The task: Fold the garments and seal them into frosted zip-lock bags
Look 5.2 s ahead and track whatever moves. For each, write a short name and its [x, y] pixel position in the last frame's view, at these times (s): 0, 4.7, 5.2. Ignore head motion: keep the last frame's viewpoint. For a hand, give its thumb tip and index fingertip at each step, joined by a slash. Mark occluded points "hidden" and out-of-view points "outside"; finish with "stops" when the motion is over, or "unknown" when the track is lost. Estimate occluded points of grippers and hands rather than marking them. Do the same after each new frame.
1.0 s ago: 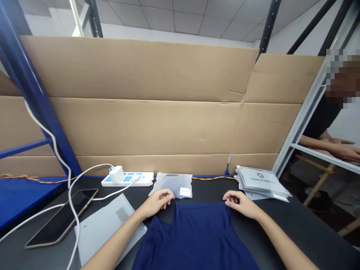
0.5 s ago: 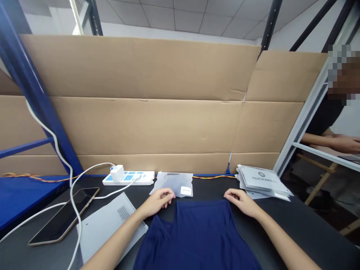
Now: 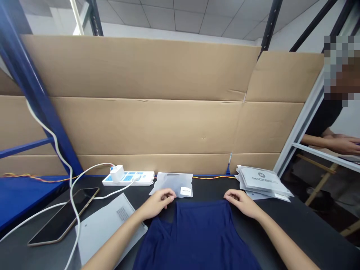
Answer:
navy blue garment: [198, 239] [234, 214] [212, 204]
frosted zip bag with small print and white label: [109, 230] [176, 256] [180, 253]
left hand: [176, 197]/[177, 200] [174, 248]/[191, 242] [179, 228]/[188, 223]
right hand: [225, 196]/[225, 201] [243, 213]/[244, 210] [217, 200]/[216, 194]

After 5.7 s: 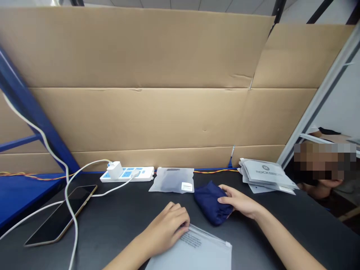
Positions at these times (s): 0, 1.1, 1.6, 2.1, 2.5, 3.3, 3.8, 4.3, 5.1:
navy blue garment: [213, 202] [209, 220] [211, 232] [208, 233] [198, 223] [196, 250] [195, 249] [201, 236] hidden
frosted zip bag with small print and white label: [191, 259] [195, 257] [194, 258] [194, 256] [193, 245] [199, 249] [197, 248] [201, 234] [183, 196]
left hand: [187, 226]/[188, 230] [189, 224]/[188, 226] [191, 229]/[188, 231] [190, 227]/[187, 230] [183, 215]/[180, 218] [184, 234]/[182, 231] [191, 218]/[192, 223] [184, 219]/[178, 225] unknown
right hand: [218, 199]/[215, 194] [220, 236]/[204, 219] [222, 247]/[204, 234] [212, 248]/[200, 233] [203, 208]/[203, 211] [209, 221]/[203, 216] [194, 225]/[192, 210] [210, 196]/[214, 191] [214, 190]/[213, 186]

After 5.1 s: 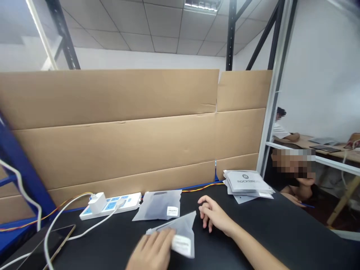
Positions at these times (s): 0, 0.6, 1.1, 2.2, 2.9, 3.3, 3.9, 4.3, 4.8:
frosted zip bag with small print and white label: [168, 219] [161, 202] stops
frosted zip bag with ROCKBROS logo: [246, 180] [246, 180] [246, 180] [246, 180] [246, 180] [240, 175] [223, 215] [202, 269] [165, 261]
right hand: [200, 207]/[200, 204] [200, 212]/[199, 209] [201, 210]/[199, 213] [198, 218]/[194, 206] [249, 188]/[248, 183] [249, 181]/[248, 183] unknown

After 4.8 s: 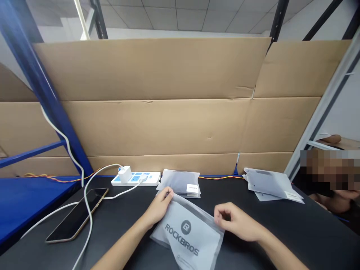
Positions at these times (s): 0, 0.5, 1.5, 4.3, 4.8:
frosted zip bag with ROCKBROS logo: [186, 235] [192, 244] [125, 239] [115, 229] [115, 229]
black garment: hidden hidden [223, 230] [218, 264] [207, 239]
left hand: [175, 191]/[173, 200] [183, 198]/[183, 204] [125, 200]/[126, 201] outside/[200, 265] [196, 205]/[194, 209]
right hand: [214, 222]/[221, 228] [206, 238]/[200, 226] [234, 217]/[229, 216] outside [245, 202]/[243, 204]

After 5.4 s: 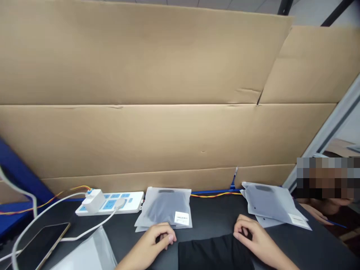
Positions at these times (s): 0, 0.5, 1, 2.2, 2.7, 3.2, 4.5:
black garment: [211, 256] [211, 256] [211, 256] outside outside outside outside
left hand: [175, 233]/[175, 245] [174, 234]/[174, 243] [176, 238]/[176, 244] [187, 253]/[183, 250] outside outside outside
right hand: [234, 231]/[239, 238] [236, 217]/[235, 225] [241, 224]/[240, 230] [240, 236]/[240, 236] outside outside unknown

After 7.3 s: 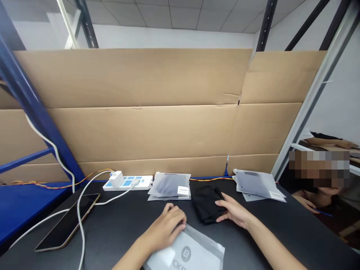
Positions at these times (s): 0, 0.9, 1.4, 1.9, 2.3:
frosted zip bag with ROCKBROS logo: [186, 256] [193, 254] [199, 262] [206, 265] [209, 262]
black garment: [208, 203] [207, 215] [209, 230] [208, 233] [205, 233]
left hand: [184, 224]/[184, 229] [187, 222]/[186, 227] [190, 232]/[190, 233] [188, 243]/[191, 238] [191, 241]/[199, 228]
right hand: [216, 201]/[212, 195] [213, 222]/[206, 205] [218, 240]/[209, 228] [213, 231]/[208, 228] [210, 233]/[211, 236]

